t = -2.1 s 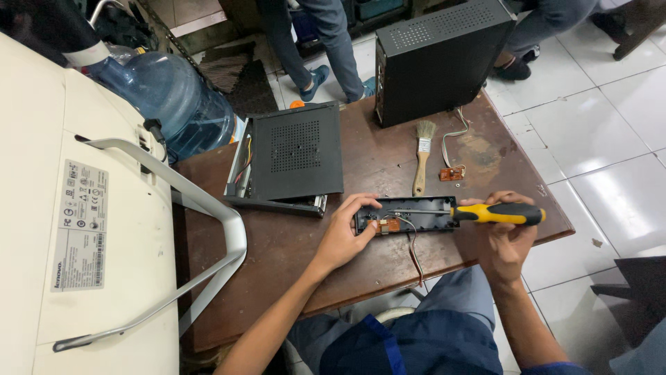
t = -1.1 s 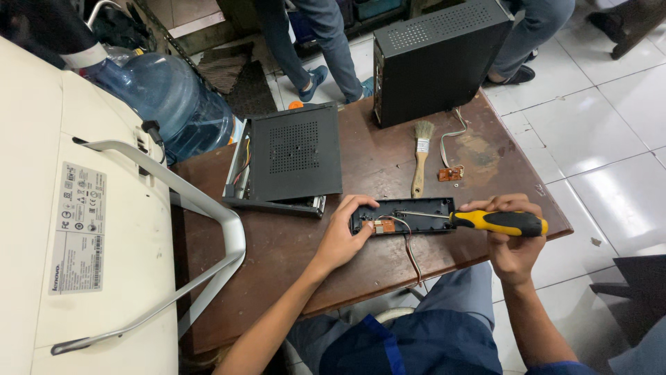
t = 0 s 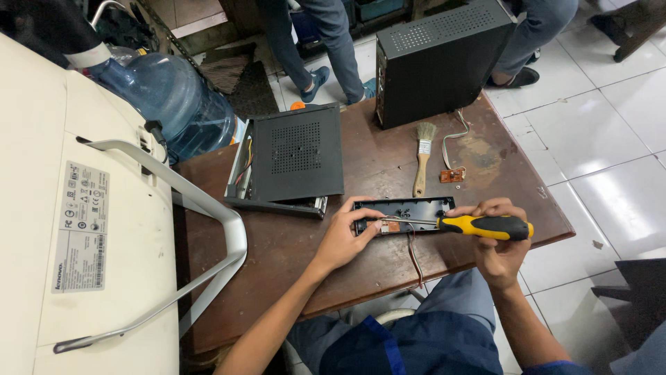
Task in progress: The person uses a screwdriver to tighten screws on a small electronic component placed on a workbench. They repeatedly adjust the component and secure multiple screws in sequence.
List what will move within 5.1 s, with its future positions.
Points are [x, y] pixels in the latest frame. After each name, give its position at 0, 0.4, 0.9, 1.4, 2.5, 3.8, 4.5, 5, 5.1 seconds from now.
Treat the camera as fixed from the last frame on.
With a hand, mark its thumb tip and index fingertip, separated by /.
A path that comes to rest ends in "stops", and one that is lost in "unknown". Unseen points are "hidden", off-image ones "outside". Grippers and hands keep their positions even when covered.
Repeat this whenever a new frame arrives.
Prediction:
yellow and black screwdriver: [473, 226] [512, 230] [417, 252] [408, 251] stops
left hand: [376, 224]/[382, 214] [378, 219]/[384, 213] [376, 218]/[382, 210] [375, 223]/[382, 214] [376, 231]/[382, 225] [380, 230]/[379, 229] [379, 225]/[382, 222] stops
right hand: [488, 240]/[491, 215] [535, 242]/[522, 217] [409, 259]/[401, 243] [405, 259]/[398, 242] [413, 262]/[399, 242] stops

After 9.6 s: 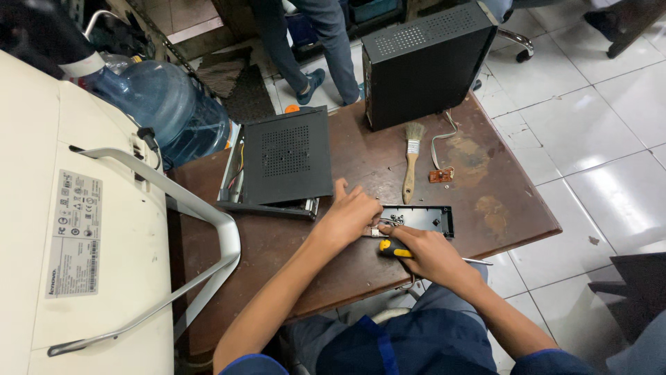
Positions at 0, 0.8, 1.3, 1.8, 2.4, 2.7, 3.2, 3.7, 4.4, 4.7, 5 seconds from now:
yellow and black screwdriver: [402, 249] [402, 249] [402, 249] [404, 248] [477, 229] [434, 226] [422, 229] [415, 225] [426, 222] [428, 224] [433, 225]
right hand: [402, 256]/[391, 240] [402, 257]/[393, 241] [402, 256]/[393, 241] [400, 257]/[391, 241] [510, 248]/[478, 215] [440, 244]/[437, 215] [422, 245]/[421, 221] [411, 242]/[412, 217] [426, 238]/[425, 213] [429, 240]/[428, 215] [437, 240]/[434, 217]

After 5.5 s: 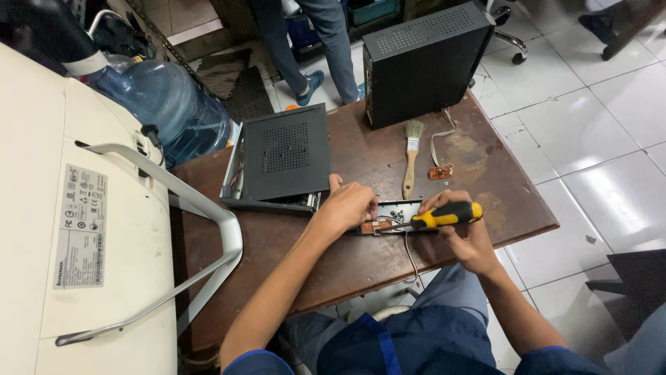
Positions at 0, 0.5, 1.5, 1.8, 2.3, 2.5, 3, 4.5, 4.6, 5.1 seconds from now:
yellow and black screwdriver: [437, 218] [442, 233] [393, 247] [393, 248] [394, 245] [394, 245] [395, 243] [397, 245] [397, 246] [482, 247]
right hand: [445, 232]/[437, 208] [418, 245]/[426, 232] [405, 253]/[390, 238] [406, 249]/[387, 235] [406, 253]/[387, 230] [407, 252]/[386, 231] [406, 250]/[385, 230] [403, 253]/[391, 238] [403, 252]/[392, 239] [457, 260]/[458, 242]

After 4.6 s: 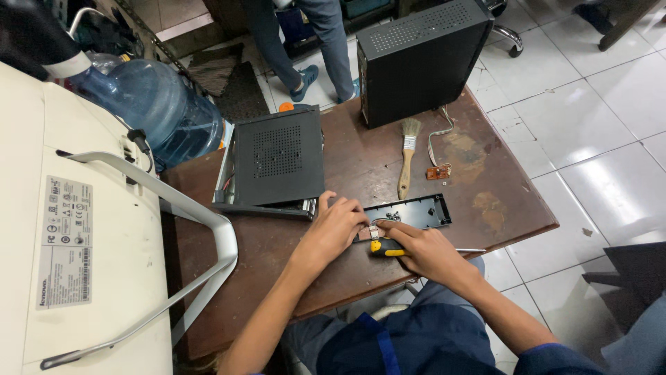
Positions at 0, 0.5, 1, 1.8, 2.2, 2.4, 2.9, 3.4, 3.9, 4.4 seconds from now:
yellow and black screwdriver: [395, 248] [483, 252] [452, 229] [427, 237] [428, 227] [422, 221] [390, 195] stops
right hand: [402, 255]/[391, 241] [458, 266]/[459, 247] [442, 242]/[437, 225] [413, 249]/[411, 233] [416, 241]/[411, 224] [413, 234]/[410, 219] [390, 209]/[399, 169] [387, 205]/[387, 176] [391, 204]/[392, 176] [394, 202]/[398, 178]

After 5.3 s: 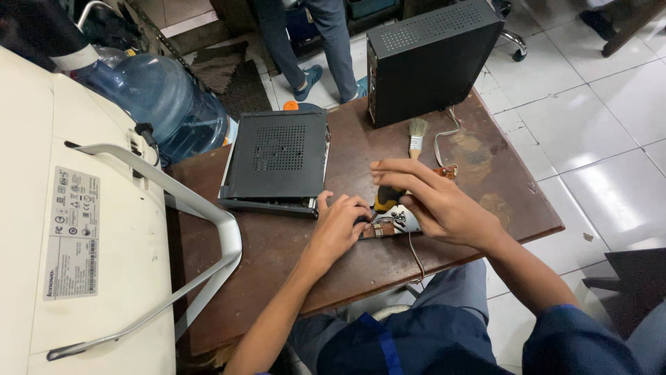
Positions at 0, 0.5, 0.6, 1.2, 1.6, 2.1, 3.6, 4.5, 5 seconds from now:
yellow and black screwdriver: [386, 198] [371, 191] [371, 190] [377, 190] [377, 197] [381, 194] stops
left hand: [368, 226]/[370, 223] [366, 226]/[370, 221] [366, 226]/[370, 221] [366, 229]/[369, 222] [367, 229]/[370, 222] [366, 230]/[371, 221] [360, 223]/[371, 218] [360, 223]/[371, 219] [352, 224]/[371, 217]
right hand: [398, 198]/[373, 181] [376, 178]/[350, 174] [373, 181]/[354, 176] [378, 185]/[371, 175] [383, 192]/[370, 188] [391, 190]/[371, 181] [384, 196]/[365, 172] [372, 202]/[366, 181] [372, 201]/[370, 183]

